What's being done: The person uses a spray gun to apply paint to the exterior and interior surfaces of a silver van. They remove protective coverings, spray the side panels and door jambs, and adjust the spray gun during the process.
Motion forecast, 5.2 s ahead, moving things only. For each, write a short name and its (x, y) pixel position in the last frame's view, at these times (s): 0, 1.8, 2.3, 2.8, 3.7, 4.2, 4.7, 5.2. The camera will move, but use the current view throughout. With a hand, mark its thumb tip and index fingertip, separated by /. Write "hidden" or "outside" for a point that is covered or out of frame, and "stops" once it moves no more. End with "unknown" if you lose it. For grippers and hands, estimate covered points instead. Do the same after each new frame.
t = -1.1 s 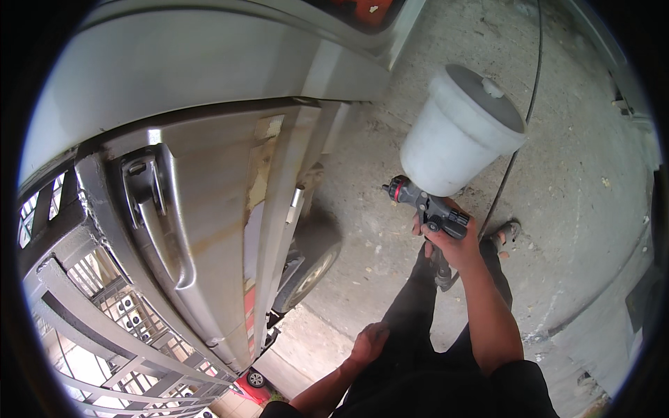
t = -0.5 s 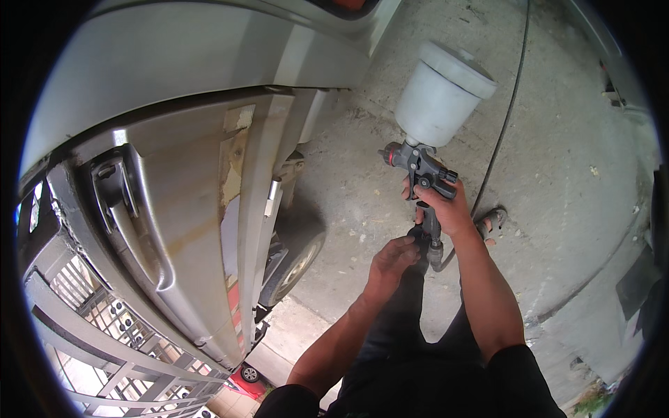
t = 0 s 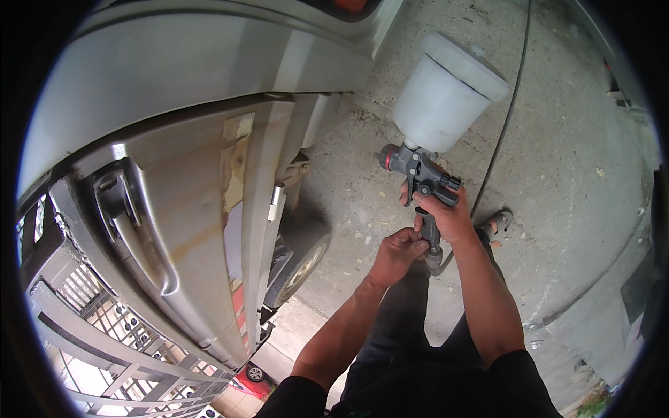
spray gun with white paint cup: (423, 148) (398, 208) (403, 275) (352, 312) (341, 287) (262, 405) outside outside
air hose: (503, 136) (502, 69) outside (486, 42) (388, 254) (337, 331) (528, 385) outside
left hand: (424, 244)/(423, 245) (367, 316)/(371, 314) (367, 321)/(372, 318) (365, 325)/(371, 321) (363, 325)/(370, 320) (357, 353)/(362, 329) outside/(410, 414) (371, 416)/(377, 410)
right hand: (417, 194)/(411, 173) (402, 239)/(394, 214) (410, 306)/(401, 295) (376, 332)/(355, 317) (332, 339)/(317, 322) (295, 395)/(254, 390) outside outside

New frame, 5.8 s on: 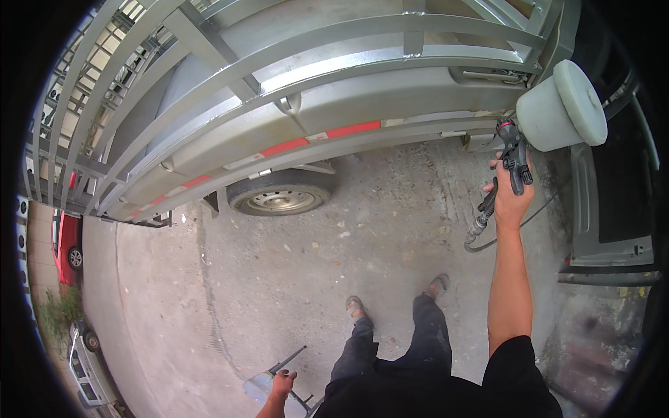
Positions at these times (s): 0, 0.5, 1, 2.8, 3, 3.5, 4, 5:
spray gun with white paint cup: (525, 134) (353, 134) (588, 243) (565, 205) (564, 159) (564, 241) (575, 330) (613, 325)
silver rear door with tinted window: (623, 188) (623, 188) (623, 188) (623, 188) (623, 188) (623, 188) (623, 188) (644, 157)
air hose: (533, 215) (504, 198) (568, 234) (570, 259) (571, 243) (570, 261) (577, 298) (626, 283)
left hand: (296, 370)/(288, 368) (335, 333)/(330, 325) (353, 328)/(347, 328) (406, 201)/(404, 202) (385, 200)/(381, 206) (408, 203)/(407, 205) unknown
right hand: (491, 161)/(505, 141) (393, 185)/(394, 147) (571, 248)/(574, 241) (554, 219)/(568, 213) (554, 177)/(567, 171) (553, 253)/(568, 248) (565, 332)/(573, 332) (606, 333)/(610, 327)

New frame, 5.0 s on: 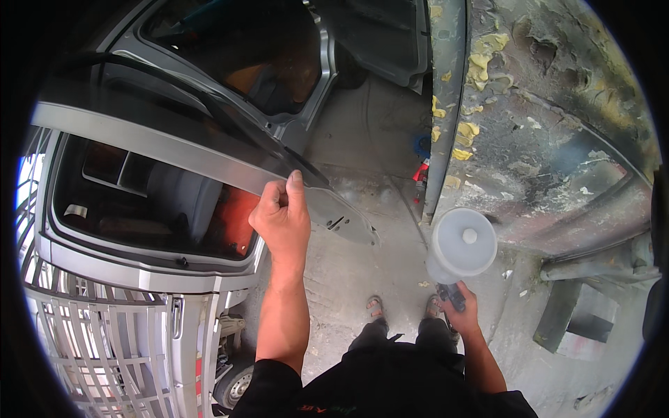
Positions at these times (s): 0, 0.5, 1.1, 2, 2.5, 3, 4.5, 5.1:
spray gun with white paint cup: (454, 268) (446, 225) (439, 214) (370, 172) (361, 129) (356, 139) (382, 157) (341, 91)
silver rear door with tinted window: (246, 136) (235, 146) (218, 171) (196, 200) (200, 218) stops
air hose: (411, 214) (409, 240) (399, 243) (329, 127) (336, 107) (330, 117) (362, 124) (346, 117)
left hand: (296, 177)/(292, 196) (295, 189)/(289, 208) (247, 243)/(247, 253) (150, 342)/(148, 316) (327, 324)/(338, 333) (305, 199)/(303, 199) (329, 183)/(330, 185) (326, 169)/(322, 177)
right hand: (440, 299)/(446, 279) (445, 259)/(444, 239) (445, 247)/(442, 225) (370, 198)/(376, 181) (363, 151)/(362, 149) (355, 155)/(360, 144) (377, 164)/(383, 162) (337, 101)/(340, 99)

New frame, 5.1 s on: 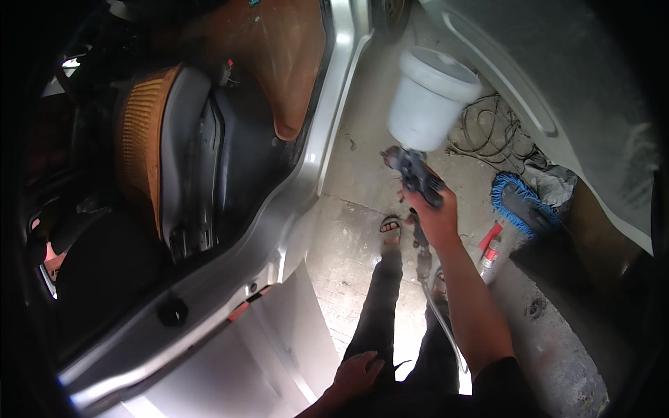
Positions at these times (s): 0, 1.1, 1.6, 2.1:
spray gun with white paint cup: (415, 148) (375, 167) (414, 97) (480, 159)
air hose: (441, 324) (416, 154) (464, 252) (487, 250)
left hand: (386, 367)/(374, 354) (382, 288)/(366, 252) (420, 148)/(424, 134) (474, 182)/(470, 181)
right hand: (407, 198)/(410, 174) (378, 207)/(391, 174) (447, 330)/(464, 312) (441, 373)/(452, 364)

